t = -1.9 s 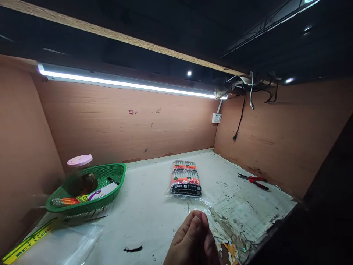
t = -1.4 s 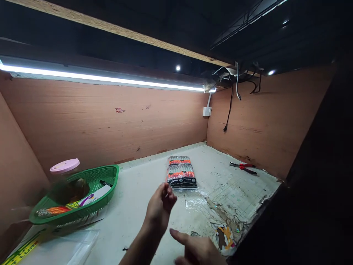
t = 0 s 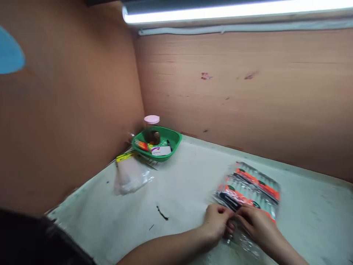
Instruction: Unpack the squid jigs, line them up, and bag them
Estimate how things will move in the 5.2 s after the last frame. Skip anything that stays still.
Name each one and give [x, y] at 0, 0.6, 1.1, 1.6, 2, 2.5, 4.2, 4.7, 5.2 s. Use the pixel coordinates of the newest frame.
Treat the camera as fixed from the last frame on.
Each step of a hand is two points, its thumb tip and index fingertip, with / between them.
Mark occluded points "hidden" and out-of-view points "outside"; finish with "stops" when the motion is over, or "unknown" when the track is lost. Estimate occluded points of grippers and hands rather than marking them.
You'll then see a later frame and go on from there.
clear plastic outer bag: [247, 197] hidden [244, 193] [250, 199] [249, 199] [244, 193] hidden [259, 252] [259, 252]
squid jig packet: hidden hidden hidden hidden hidden hidden [338, 257] [351, 260] outside

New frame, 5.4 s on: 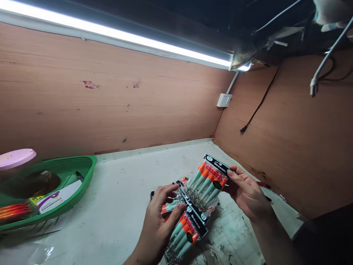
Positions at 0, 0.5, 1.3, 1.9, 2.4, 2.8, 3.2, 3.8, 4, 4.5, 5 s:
squid jig packet: [208, 182] [195, 203] [163, 163] [141, 148] [174, 139] [173, 173] [173, 182] [173, 186] hidden hidden hidden
squid jig packet: [168, 205] [168, 205] [168, 205] [168, 205] [150, 186] [146, 192] [146, 195] [146, 196] [145, 198] [147, 207] [152, 214]
left hand: [181, 203]/[181, 190] [178, 206]/[176, 201] [141, 182]/[140, 189] [152, 217]/[147, 188] [142, 185]/[146, 186] [138, 183]/[141, 186] [137, 185]/[140, 190] [134, 191]/[139, 190] [136, 189]/[141, 189] [141, 186]/[143, 192] [149, 190]/[149, 197]
right hand: [229, 171]/[229, 170] [205, 199]/[203, 188] [165, 153]/[168, 157] [144, 139]/[145, 142] [171, 138]/[171, 132] [160, 182]/[162, 183] [161, 188]/[166, 191] [161, 194]/[167, 195] [163, 197]/[167, 200] [163, 206]/[158, 208] [165, 212]/[165, 221]

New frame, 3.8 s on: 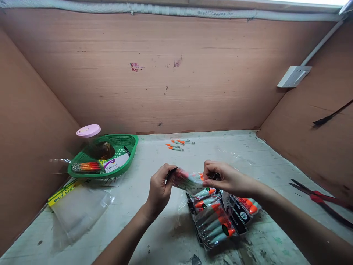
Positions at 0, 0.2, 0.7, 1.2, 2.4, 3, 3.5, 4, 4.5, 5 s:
squid jig packet: [215, 177] hidden hidden hidden [213, 151] [259, 179] hidden hidden hidden hidden
squid jig packet: [188, 180] [187, 182] [187, 190] [190, 197] [168, 150] [165, 133] [163, 173] [161, 192] [179, 202] [175, 192]
squid jig packet: [200, 186] [200, 186] [200, 186] [200, 186] [200, 186] [200, 186] [200, 186] [204, 184] [204, 186] [202, 167]
left hand: [175, 172]/[179, 173] [176, 171]/[180, 172] [179, 169]/[181, 175] [186, 174]/[187, 181] [164, 145]/[162, 149] [163, 123]/[165, 123] [175, 154]/[178, 150] [188, 195]/[197, 190] [191, 193]/[203, 180] [188, 174]/[186, 164]
right hand: [202, 182]/[208, 184] [204, 185]/[208, 189] [203, 193]/[197, 194] [203, 199]/[203, 207] [203, 152]/[202, 150] [244, 170]/[240, 170] [219, 183]/[220, 189] [220, 179]/[220, 183] [218, 190]/[213, 183] [213, 169]/[209, 172]

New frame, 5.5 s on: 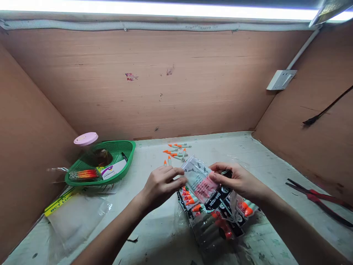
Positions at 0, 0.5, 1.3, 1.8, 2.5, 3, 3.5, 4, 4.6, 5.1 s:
squid jig packet: [165, 206] [163, 205] [170, 215] [164, 202] [167, 204] [169, 207] [163, 220] [159, 161] [151, 165] [161, 214]
squid jig packet: [203, 184] [203, 186] [197, 131] [214, 181] hidden hidden [207, 160] [205, 156] [200, 172] [225, 166]
squid jig packet: [189, 197] [189, 197] [195, 191] [178, 178] [178, 178] [179, 185] [176, 175] [159, 154] [156, 149] hidden
left hand: [183, 181]/[186, 182] [172, 167]/[168, 172] [174, 197]/[182, 198] [161, 168]/[159, 170] [165, 171]/[162, 173] [167, 172]/[165, 174] [175, 195]/[173, 170] [160, 139]/[155, 142] [153, 149]/[155, 143] [183, 190]/[177, 193]
right hand: [209, 176]/[207, 180] [215, 185]/[212, 186] [198, 133]/[202, 132] [199, 182]/[197, 180] [196, 178]/[195, 177] [197, 185]/[200, 191] [193, 145]/[198, 149] [192, 144]/[195, 144] [185, 190]/[185, 193] [201, 171]/[199, 173]

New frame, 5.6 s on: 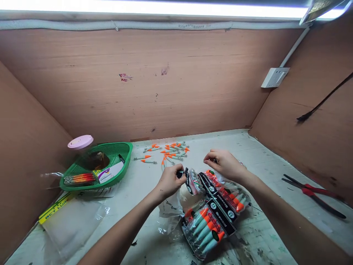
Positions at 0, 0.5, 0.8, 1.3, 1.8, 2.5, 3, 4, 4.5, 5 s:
squid jig packet: [169, 210] [160, 184] [158, 201] [158, 213] [148, 184] [141, 165] [136, 175] [134, 257] [129, 264] [140, 258]
squid jig packet: hidden hidden hidden hidden [208, 166] [191, 156] [217, 245] [222, 240] [220, 231] [227, 236]
squid jig packet: [193, 182] [186, 156] [196, 168] [202, 185] [193, 165] [151, 149] [145, 157] hidden hidden hidden
squid jig packet: [206, 230] [206, 230] [206, 230] [206, 230] [206, 230] [206, 230] [183, 253] [185, 228] [182, 223] [183, 216]
left hand: [185, 175]/[183, 178] [174, 154]/[171, 150] [171, 162]/[171, 152] [170, 174]/[171, 165] unknown
right hand: [205, 161]/[204, 164] [218, 160]/[216, 163] [207, 166]/[202, 156] [206, 167]/[206, 171] [200, 142]/[202, 147] [184, 141]/[182, 136] [194, 230]/[195, 226] [199, 211]/[192, 208] [194, 204]/[195, 191] [199, 208]/[202, 211]

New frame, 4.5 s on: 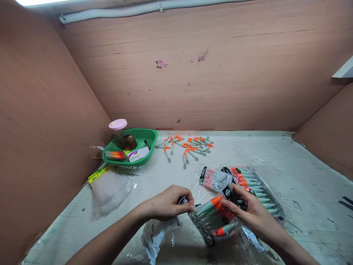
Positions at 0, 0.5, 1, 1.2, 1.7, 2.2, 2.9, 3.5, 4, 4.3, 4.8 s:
squid jig packet: [157, 234] [166, 232] [171, 203] [166, 173] [178, 201] [183, 194] [184, 190] [186, 198] [189, 200] [189, 201] [185, 206]
squid jig packet: [251, 236] [266, 243] [230, 185] hidden hidden hidden hidden hidden hidden hidden hidden
squid jig packet: [214, 215] [220, 209] [202, 168] [193, 137] [207, 123] [268, 142] [268, 174] [242, 182] stops
squid jig packet: [216, 180] [216, 180] [216, 180] [216, 180] [216, 180] [208, 171] [203, 172] [211, 183] [212, 187] [212, 187] [215, 190]
left hand: [194, 210]/[191, 211] [190, 200]/[191, 200] [186, 171]/[182, 172] [175, 149]/[172, 153] [200, 182]/[198, 177] [195, 169]/[197, 164] [188, 171]/[188, 162] [195, 181]/[194, 170] [196, 185]/[195, 173] [197, 186]/[195, 173] [194, 180]/[194, 166]
right hand: [222, 200]/[220, 188] [231, 206]/[232, 210] [209, 157]/[209, 161] [191, 136]/[195, 136] [212, 122]/[213, 124] [269, 145]/[271, 135] [221, 172]/[216, 166] [226, 178]/[226, 180] [225, 182]/[228, 187] [224, 182]/[227, 187] [226, 182]/[233, 190]

